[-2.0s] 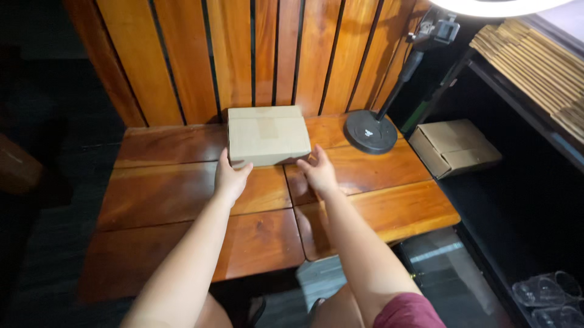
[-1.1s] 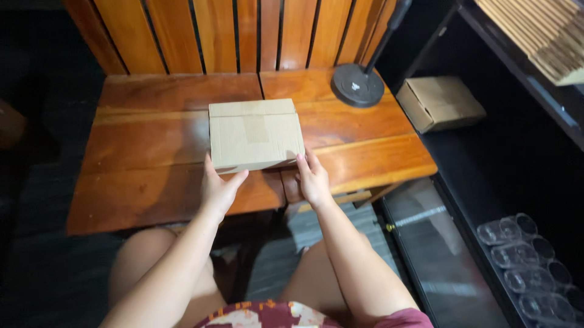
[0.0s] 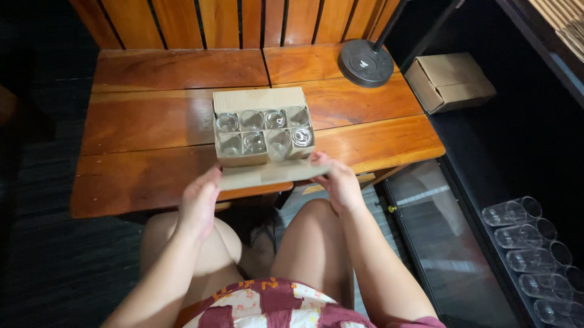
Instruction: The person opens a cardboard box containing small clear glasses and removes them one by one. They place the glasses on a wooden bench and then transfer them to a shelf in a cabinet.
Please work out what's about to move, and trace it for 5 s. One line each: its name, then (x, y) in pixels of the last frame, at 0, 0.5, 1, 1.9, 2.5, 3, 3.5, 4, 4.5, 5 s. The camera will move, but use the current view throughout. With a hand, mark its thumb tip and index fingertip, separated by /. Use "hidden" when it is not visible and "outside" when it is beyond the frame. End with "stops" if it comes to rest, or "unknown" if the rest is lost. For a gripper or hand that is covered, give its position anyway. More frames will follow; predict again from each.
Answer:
cardboard box with dividers: (263, 130) (262, 132) (263, 131) (263, 132) (262, 125) (250, 125) (242, 134) (244, 144) (240, 143) (236, 142)
left hand: (217, 182)/(217, 170) (234, 214)/(229, 202) (254, 105)/(255, 92) (259, 86)/(261, 98) (250, 64)/(243, 74) (208, 71)/(205, 77) (160, 134)/(160, 142) (172, 179)/(178, 184) (198, 177)/(196, 182) (206, 185)/(208, 187)
right hand: (321, 156)/(314, 158) (309, 197)/(313, 183) (296, 199)/(296, 178) (295, 217)/(297, 197) (303, 234)/(303, 224) (341, 165)/(335, 160) (327, 175)/(331, 159) (278, 204)/(281, 193) (266, 191)/(289, 173) (270, 177)/(287, 160)

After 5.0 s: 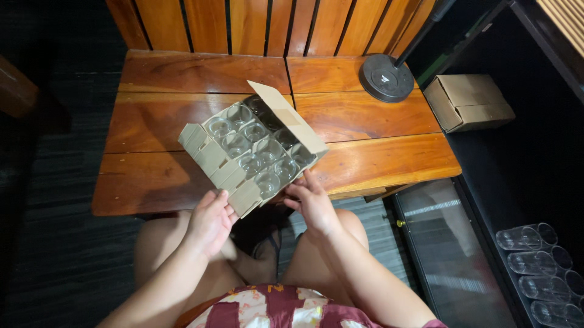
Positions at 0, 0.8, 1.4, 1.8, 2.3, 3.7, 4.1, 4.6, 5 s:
cardboard box with dividers: (257, 150) (253, 134) (256, 135) (255, 134) (262, 140) stops
left hand: (225, 191)/(226, 193) (275, 173)/(276, 170) (176, 153)/(173, 146) (200, 141)/(212, 136) (217, 162)/(212, 152) (256, 122)/(259, 112) (252, 57)/(259, 80) (260, 69)/(258, 91) (258, 80)/(256, 85)
right hand: (289, 187)/(305, 171) (306, 164)/(304, 155) (292, 177)/(303, 169) (290, 165)/(307, 152) (305, 169)/(315, 154) (296, 225)/(298, 214) (291, 228)/(294, 217) (292, 226)/(293, 215) (307, 203)/(310, 202)

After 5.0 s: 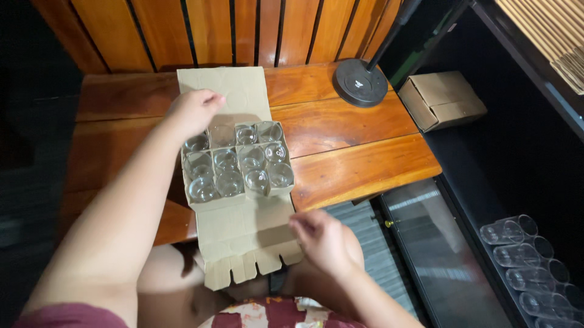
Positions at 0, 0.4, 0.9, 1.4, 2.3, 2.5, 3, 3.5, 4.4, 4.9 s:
small clear glass: (281, 176) (281, 176) (283, 180) (284, 179) (322, 160) (347, 159) (394, 136) (404, 111) (398, 107) (401, 107)
left hand: (226, 101)/(226, 104) (263, 179)/(265, 169) (271, 183)/(268, 168) (275, 184)/(268, 171) (313, 169)/(306, 141) (340, 166)/(334, 137) (384, 149)/(380, 131) (394, 127)/(394, 111) (396, 125)/(391, 106) (364, 106)/(363, 86)
right hand: (291, 223)/(293, 221) (301, 179)/(302, 168) (294, 180)/(291, 162) (290, 186)/(284, 164) (316, 174)/(329, 142) (336, 177)/(355, 142) (381, 149)/(409, 129) (393, 121)/(412, 111) (394, 115)/(413, 106) (367, 125)/(377, 115)

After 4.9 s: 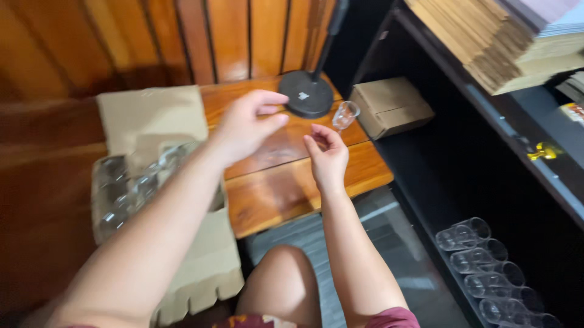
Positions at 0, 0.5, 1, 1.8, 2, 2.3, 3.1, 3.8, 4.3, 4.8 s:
small clear glass: (184, 205) (184, 205) (182, 208) (182, 206) (183, 205) (184, 205) (188, 203) (227, 198) (274, 177) (319, 145)
left hand: (285, 119)/(284, 98) (177, 216)/(175, 198) (175, 211)/(173, 198) (174, 207)/(173, 197) (174, 207)/(173, 197) (172, 207)/(173, 197) (167, 203)/(179, 188) (207, 190)/(221, 200) (280, 183)/(265, 171) (324, 157)/(312, 137)
right hand: (304, 137)/(313, 126) (207, 207)/(209, 188) (185, 223)/(188, 191) (186, 221)/(189, 190) (185, 222)/(191, 190) (182, 223)/(191, 190) (177, 222)/(199, 191) (213, 209)/(240, 180) (266, 195)/(289, 174) (315, 159)/(331, 147)

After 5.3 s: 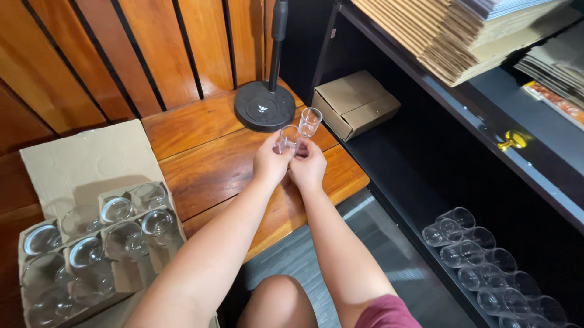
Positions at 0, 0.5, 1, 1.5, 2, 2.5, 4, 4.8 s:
small clear glass: (289, 140) (289, 130) stops
small clear glass: (93, 286) (93, 286) (93, 286) (93, 286) (93, 286) (93, 286) (97, 270) (102, 265)
left hand: (293, 150)/(281, 131) (298, 142)/(282, 128) (295, 138)/(283, 125) (292, 152)/(275, 141) (239, 237)/(231, 220) (75, 299)/(60, 284) (88, 293)/(79, 265) (102, 284)/(79, 253)
right hand: (288, 151)/(297, 140) (282, 140)/(296, 130) (285, 137)/(299, 129) (297, 144)/(308, 134) (244, 189)/(252, 175) (137, 267)/(133, 252) (129, 269)/(117, 248) (109, 285)/(127, 234)

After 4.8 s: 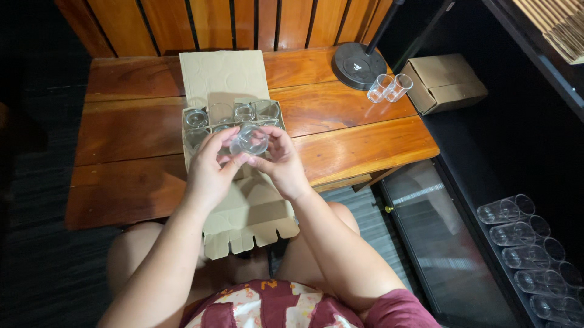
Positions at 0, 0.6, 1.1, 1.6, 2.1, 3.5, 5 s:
small clear glass: (248, 143) (288, 139) (340, 127) (362, 103) (363, 93) stops
left hand: (248, 154)/(238, 129) (286, 150)/(276, 127) (341, 144)/(333, 114) (369, 119)/(359, 94) (370, 106)/(359, 89) (289, 110)/(288, 98) (191, 173)/(189, 154)
right hand: (246, 159)/(262, 129) (281, 155)/(301, 128) (333, 138)/(355, 121) (358, 112)/(377, 97) (357, 99)/(374, 91) (353, 105)/(356, 102) (213, 172)/(210, 154)

